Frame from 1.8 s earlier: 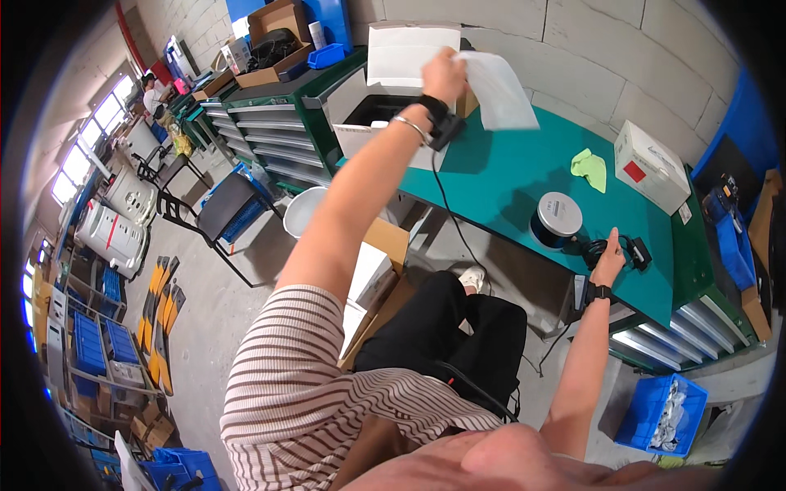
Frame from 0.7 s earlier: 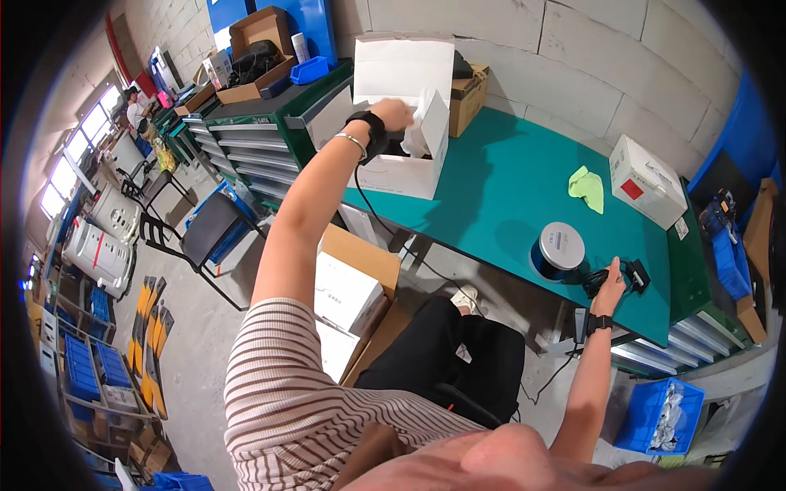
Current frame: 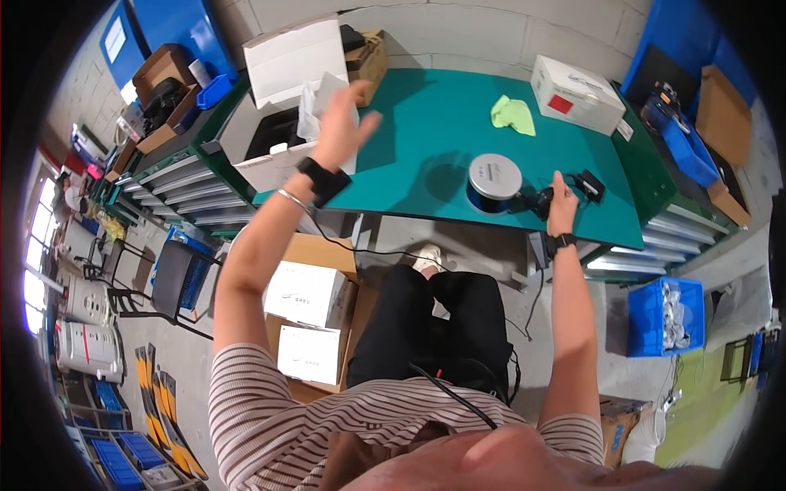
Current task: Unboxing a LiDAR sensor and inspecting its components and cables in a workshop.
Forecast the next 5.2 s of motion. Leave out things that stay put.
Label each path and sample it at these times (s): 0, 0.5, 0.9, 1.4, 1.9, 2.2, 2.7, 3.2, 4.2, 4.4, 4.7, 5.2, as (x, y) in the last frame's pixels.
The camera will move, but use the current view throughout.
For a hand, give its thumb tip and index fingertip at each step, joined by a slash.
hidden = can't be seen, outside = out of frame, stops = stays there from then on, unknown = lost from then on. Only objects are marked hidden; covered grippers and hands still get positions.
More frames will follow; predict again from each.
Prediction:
cylindrical LiDAR sensor: (494, 183) (493, 185) (456, 172) stops
coiled black sensor cable with metal plug: (544, 203) (538, 201) (533, 199) (531, 198) (475, 283) (487, 309) (470, 331) (480, 332) (470, 327) (470, 336) (451, 345) (462, 338)
left hand: (378, 121)/(369, 87) (501, 201)/(503, 158) (461, 187)/(471, 149) (446, 256)/(451, 233) (464, 297)/(465, 270) (472, 316)/(479, 311) (448, 333)/(459, 328) (442, 335)/(451, 316) (446, 335)/(446, 320) (426, 340)/(432, 326) (438, 363)/(444, 352) (432, 346)/(442, 334)
right hand: (556, 174)/(549, 190) (554, 172)/(541, 187) (552, 170)/(534, 182) (549, 173)/(536, 182) (508, 265)/(485, 256) (521, 290)/(515, 269) (509, 326)/(486, 324) (500, 336)/(489, 331) (492, 343)/(481, 342) (509, 337)/(500, 338) (484, 357)/(475, 344) (473, 361)/(461, 366)

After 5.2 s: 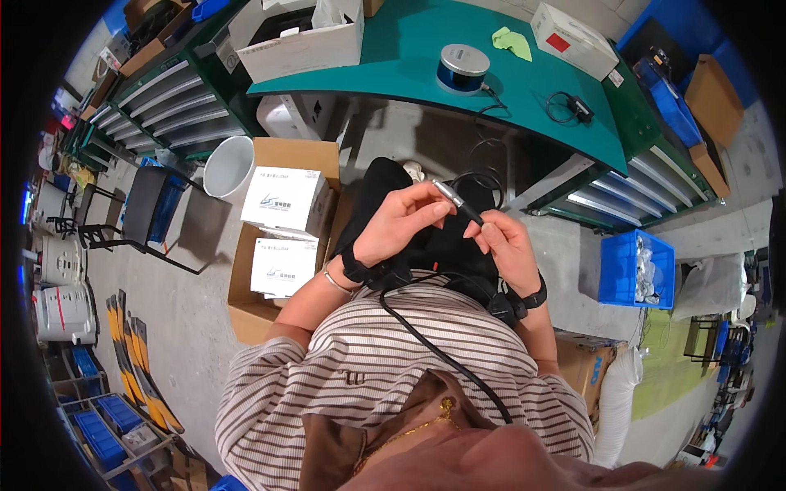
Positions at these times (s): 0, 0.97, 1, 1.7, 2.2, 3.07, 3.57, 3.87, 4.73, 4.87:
coiled black sensor cable with metal plug: (473, 199) (464, 207) (463, 206) (462, 212) (452, 201) (480, 204) (474, 198) (474, 199) (502, 201) (500, 199)
left hand: (443, 205)/(452, 196) (413, 179)/(422, 166) (412, 178)/(421, 164) (437, 216)/(453, 190) (461, 250)/(467, 231) (441, 198)/(448, 186) (439, 204)/(445, 194) (447, 215)/(452, 203) (450, 185)/(454, 176) (459, 181)/(463, 174)
right hand: (485, 224)/(469, 234) (474, 236)/(466, 235) (473, 238)/(465, 238) (460, 256)/(454, 244) (469, 238)/(468, 215) (524, 225)/(519, 212) (528, 217)/(518, 204) (511, 212)/(505, 201) (521, 201)/(515, 213) (518, 202)/(511, 213)

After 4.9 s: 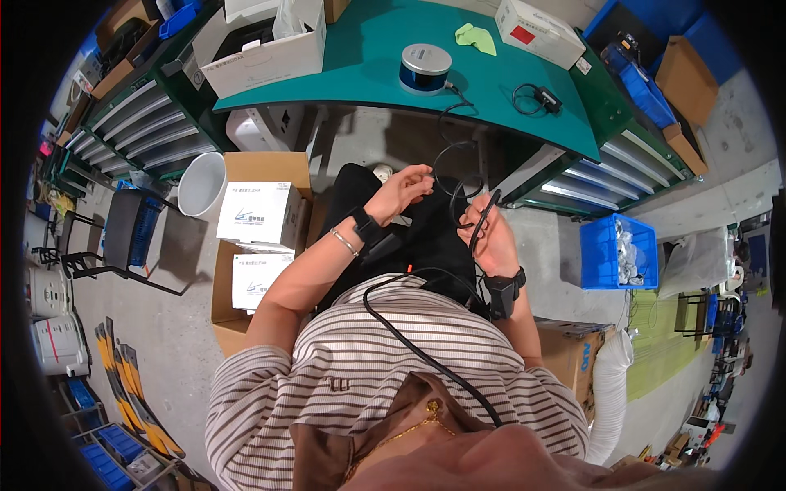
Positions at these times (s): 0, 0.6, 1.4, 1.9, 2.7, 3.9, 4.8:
coiled black sensor cable with metal plug: (469, 196) (495, 223) (504, 238) (518, 234) (524, 238) (502, 244) (499, 247)
left hand: (427, 182)/(431, 174) (459, 213)/(459, 206) (422, 204)/(424, 200) (397, 208)/(391, 198) (463, 259)/(478, 253) (472, 252)/(479, 242) (473, 252)/(472, 244)
right hand: (487, 198)/(481, 210) (486, 202)/(475, 202) (501, 198)/(491, 207) (520, 203)/(512, 213) (523, 205)/(517, 212) (490, 213)/(480, 213) (488, 212)/(488, 198)

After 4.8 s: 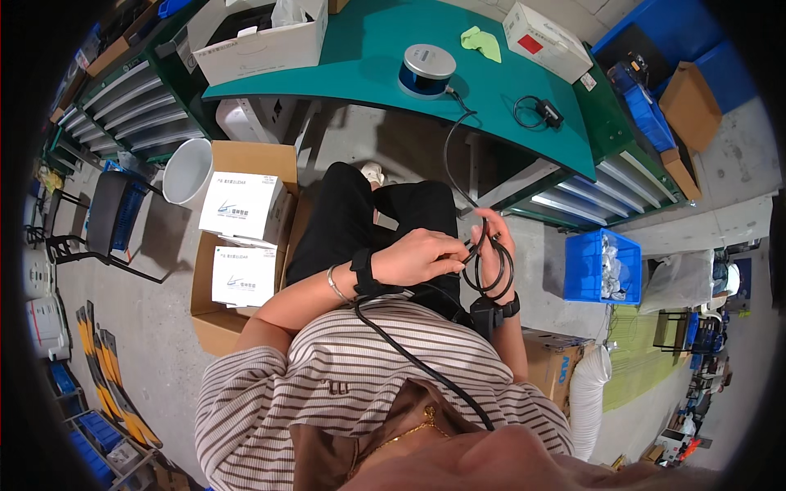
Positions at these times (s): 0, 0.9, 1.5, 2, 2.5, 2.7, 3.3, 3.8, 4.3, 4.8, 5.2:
coiled black sensor cable with metal plug: (488, 264) (504, 254) (488, 248) (457, 238) (434, 223) (433, 215) (432, 213) (432, 216) (437, 218) (441, 221) (445, 223)
left hand: (461, 268)/(460, 259) (448, 253)/(455, 249) (442, 245)/(449, 220) (439, 254)/(445, 232) (403, 196)/(417, 203) (396, 187)/(410, 195) (395, 190)/(408, 195) (401, 196)/(417, 199) (409, 203)/(424, 204) (412, 204)/(427, 205) (420, 210)/(435, 208)
right hand: (479, 228)/(480, 213) (514, 210)/(499, 203) (487, 218)/(486, 197) (468, 231)/(462, 206) (483, 226)/(476, 203) (477, 229)/(463, 210) (457, 237)/(449, 215) (456, 239)/(451, 212) (463, 236)/(457, 211) (461, 229)/(453, 207) (457, 224)/(446, 214)

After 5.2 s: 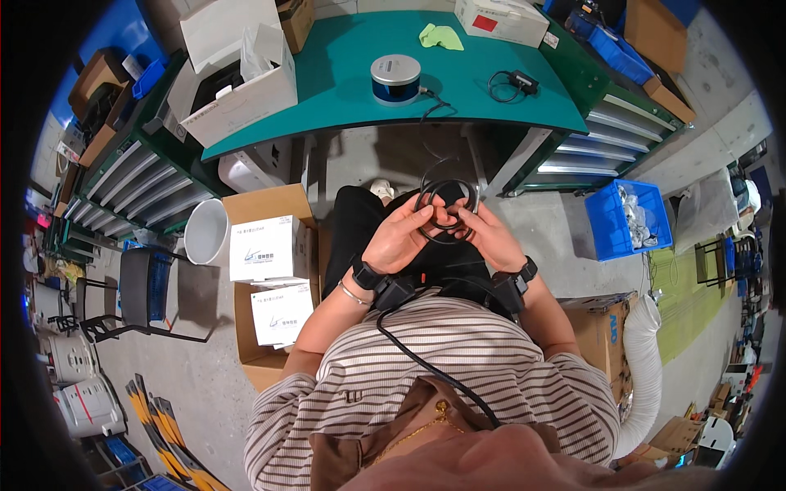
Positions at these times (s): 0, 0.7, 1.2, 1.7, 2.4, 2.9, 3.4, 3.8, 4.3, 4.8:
coiled black sensor cable with metal plug: (447, 210) (484, 65) (469, 58) stops
black interface box with short cable: (523, 82) (523, 82) (523, 82) (522, 83) (495, 94) (435, 216) (441, 226) (432, 236) stops
left hand: (426, 207)/(439, 201) (415, 212)/(422, 209) (391, 217)/(395, 211) (393, 217)/(397, 210) (399, 210)/(407, 197) (426, 233)/(427, 211) (440, 251)/(429, 216) (446, 257)/(433, 218) (444, 254)/(432, 218) (445, 253)/(427, 226)
right hand: (466, 211)/(453, 205) (502, 54)/(503, 51) (481, 50)/(489, 59) (534, 80)/(527, 90) (521, 116)/(517, 94) (472, 220)/(468, 179) (456, 248)/(462, 220) (453, 256)/(455, 230) (453, 254)/(451, 227) (451, 258)/(439, 228)

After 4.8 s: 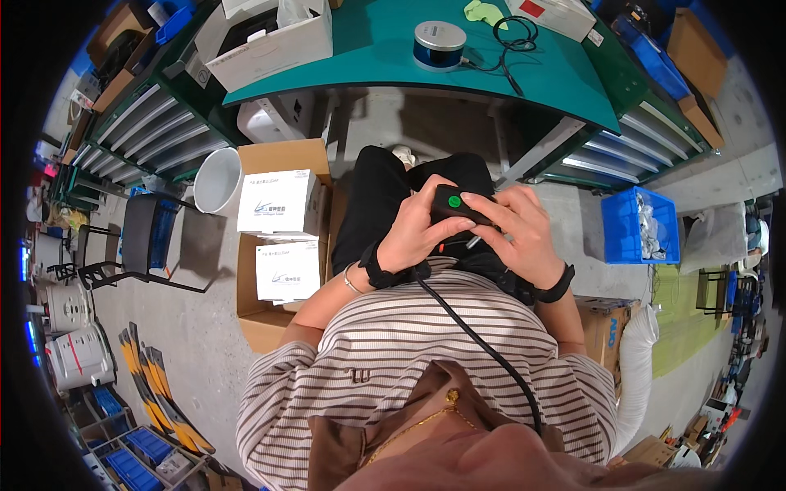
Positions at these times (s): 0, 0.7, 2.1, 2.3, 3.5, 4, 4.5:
left hand: (472, 223)/(456, 194) (476, 239)/(467, 202) (469, 222)/(462, 192) (469, 224)/(465, 194) (471, 241)/(467, 182) (476, 244)/(467, 173) (477, 245)/(472, 176)
right hand: (478, 229)/(471, 196) (481, 241)/(489, 217) (484, 218)/(482, 204) (485, 220)/(485, 208) (496, 224)/(489, 200) (494, 225)/(481, 206) (498, 226)/(487, 206)

